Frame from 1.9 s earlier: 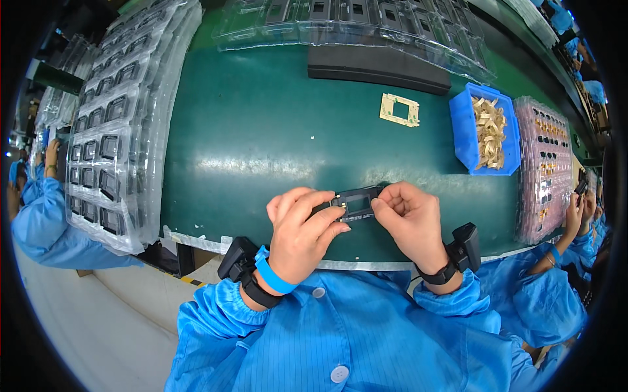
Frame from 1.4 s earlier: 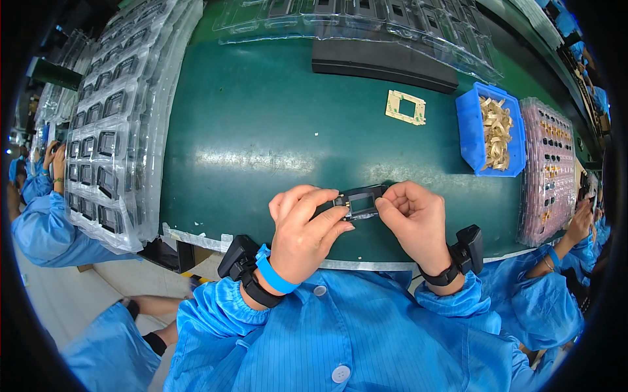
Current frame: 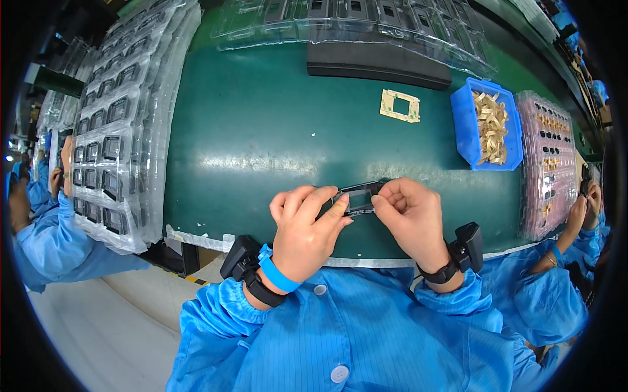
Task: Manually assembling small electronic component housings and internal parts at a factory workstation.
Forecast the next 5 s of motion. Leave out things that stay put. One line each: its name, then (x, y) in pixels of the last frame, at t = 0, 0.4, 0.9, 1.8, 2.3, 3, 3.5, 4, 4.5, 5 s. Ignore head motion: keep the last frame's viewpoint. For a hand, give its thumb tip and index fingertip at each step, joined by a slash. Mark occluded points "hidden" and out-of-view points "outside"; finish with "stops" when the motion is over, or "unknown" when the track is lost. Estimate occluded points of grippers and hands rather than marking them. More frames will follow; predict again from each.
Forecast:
dark grey plastic housing: (353, 201) (352, 200) (349, 198) (365, 212) (363, 209) (354, 207) (350, 210) (341, 207) (357, 206) (350, 207)
left hand: (344, 222)/(346, 199) (345, 222)/(342, 210) (351, 224)/(336, 199) (359, 191)/(364, 178) (360, 191)/(355, 179) (342, 228)/(354, 219) (345, 230)/(355, 221) (348, 231)/(355, 221) (341, 229)/(356, 219) (345, 230)/(346, 209)
right hand: (377, 199)/(381, 199) (377, 198)/(382, 197) (400, 184)/(399, 176) (379, 196)/(380, 187) (382, 192)/(389, 196) (385, 220)/(370, 203) (354, 203)/(351, 199) (347, 199)/(344, 193) (448, 172)/(447, 167) (518, 119)/(516, 108)

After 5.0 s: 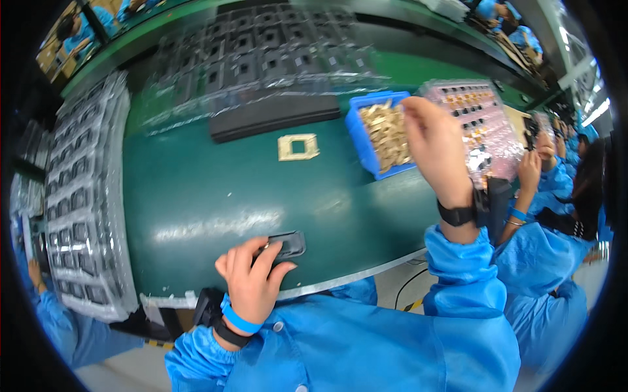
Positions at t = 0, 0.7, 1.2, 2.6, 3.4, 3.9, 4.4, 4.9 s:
dark grey plastic housing: (281, 246) (281, 228) (281, 241) (288, 246) (287, 240) (292, 236) stops
black adhesive frame gasket: (282, 245) (281, 226) (280, 241) (288, 245) (284, 241) (290, 236) stops
left hand: (285, 266)/(276, 248) (273, 234)/(260, 225) (279, 246)/(264, 220) (299, 264)/(283, 246) (280, 259)/(250, 222) (288, 254)/(254, 213) stops
right hand: (411, 115)/(407, 106) (294, 228)/(300, 227) (303, 229)/(299, 218) (300, 226)/(303, 221) (415, 119)/(414, 114) (314, 238)/(289, 236) (309, 234)/(284, 236) (335, 224)/(316, 220)

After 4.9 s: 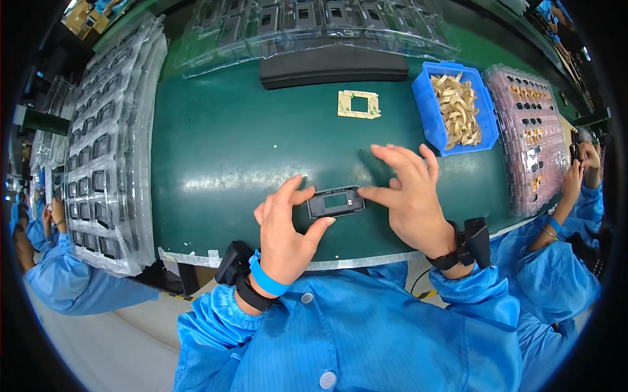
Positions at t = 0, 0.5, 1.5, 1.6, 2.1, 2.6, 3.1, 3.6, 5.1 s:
dark grey plastic housing: (336, 202) (335, 122) (199, 47) stops
dark grey plastic housing: (230, 29) (230, 29) hidden hidden (204, 52) (293, 174) (328, 198) stops
adhesive frame gasket with cream backing: (358, 104) (358, 104) (358, 104) (358, 104) (358, 104) (358, 104) (351, 120) (338, 142) (342, 139)
left hand: (326, 222)/(297, 175) (333, 225)/(299, 179) (345, 226)/(336, 192) (344, 225)/(336, 192) (331, 221)/(324, 192) (283, 180)/(289, 171) (314, 194)/(313, 183) (326, 148)/(322, 148) (308, 153)/(319, 163)
right hand: (386, 197)/(366, 189) (360, 117)/(367, 114) (235, 28)/(240, 28) (239, 32)/(245, 30) (214, 59)/(227, 63) (303, 190)/(303, 181) (357, 131)/(357, 125) (353, 157)/(342, 148) (463, 102)/(464, 101)

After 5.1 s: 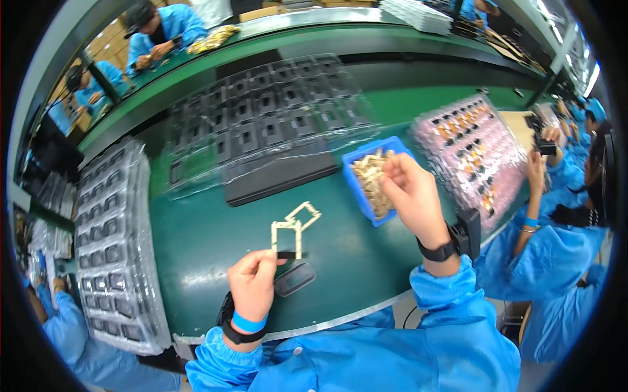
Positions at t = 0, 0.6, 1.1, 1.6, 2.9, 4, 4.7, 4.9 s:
adhesive frame gasket with cream backing: (286, 240) (320, 247) (331, 232) (353, 220) (373, 216) (290, 278) stops
left hand: (271, 251)/(282, 256) (298, 257)/(304, 260) (329, 243)/(330, 241) (343, 239)/(343, 238) (354, 217)/(351, 222) (296, 300)/(278, 278) (296, 300)/(289, 290) (296, 300)/(289, 290)
right hand: (384, 175)/(386, 172) (338, 231)/(332, 234) (344, 244)/(345, 233) (356, 244)/(357, 233) (371, 244)/(372, 235) (311, 269)/(314, 271) stops

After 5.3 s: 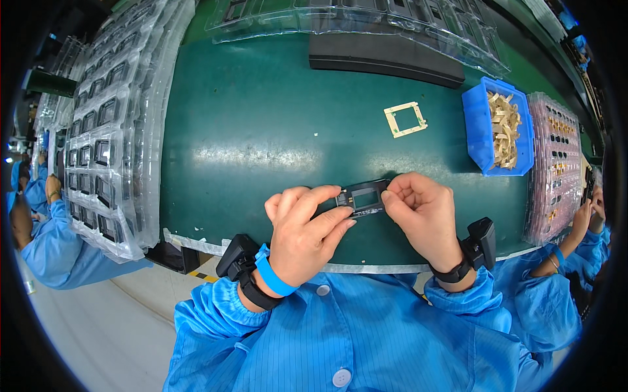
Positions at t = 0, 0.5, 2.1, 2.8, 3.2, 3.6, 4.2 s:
left hand: (346, 223)/(345, 212) (346, 223)/(345, 212) (343, 225)/(347, 199) (352, 222)/(340, 185) (347, 184)/(348, 167) (358, 177)/(359, 167) (360, 180)/(362, 171)

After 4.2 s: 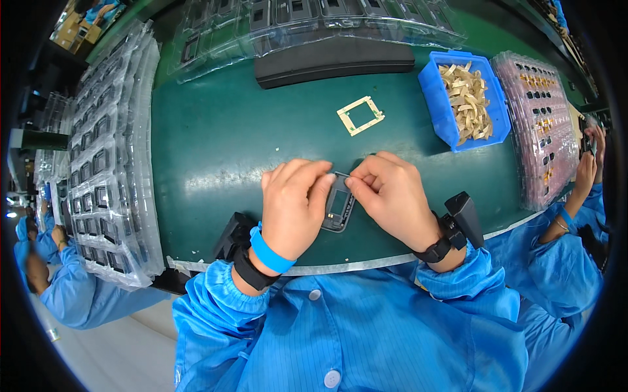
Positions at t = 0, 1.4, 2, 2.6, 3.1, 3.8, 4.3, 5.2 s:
dark grey plastic housing: (339, 202) (322, 213) (336, 207) (326, 210) (340, 211) (333, 206) (327, 209) (334, 213)
adhesive frame gasket with cream backing: (339, 199) hidden (336, 206) (327, 210) (340, 211) (332, 207) (326, 210) (333, 211)
left hand: (329, 182)/(329, 174) (331, 231)/(342, 218) (329, 233)/(340, 219) (323, 231)/(327, 223) (326, 204)/(325, 190) (326, 205)/(313, 173) (329, 231)/(309, 199) (339, 236)/(324, 219)
right hand: (354, 181)/(361, 182) (328, 206)/(323, 200) (354, 192)/(349, 189) (489, 94)/(485, 84) (353, 199)/(351, 190) (358, 202)/(363, 198) (341, 219)/(331, 203) (342, 194)/(347, 191)

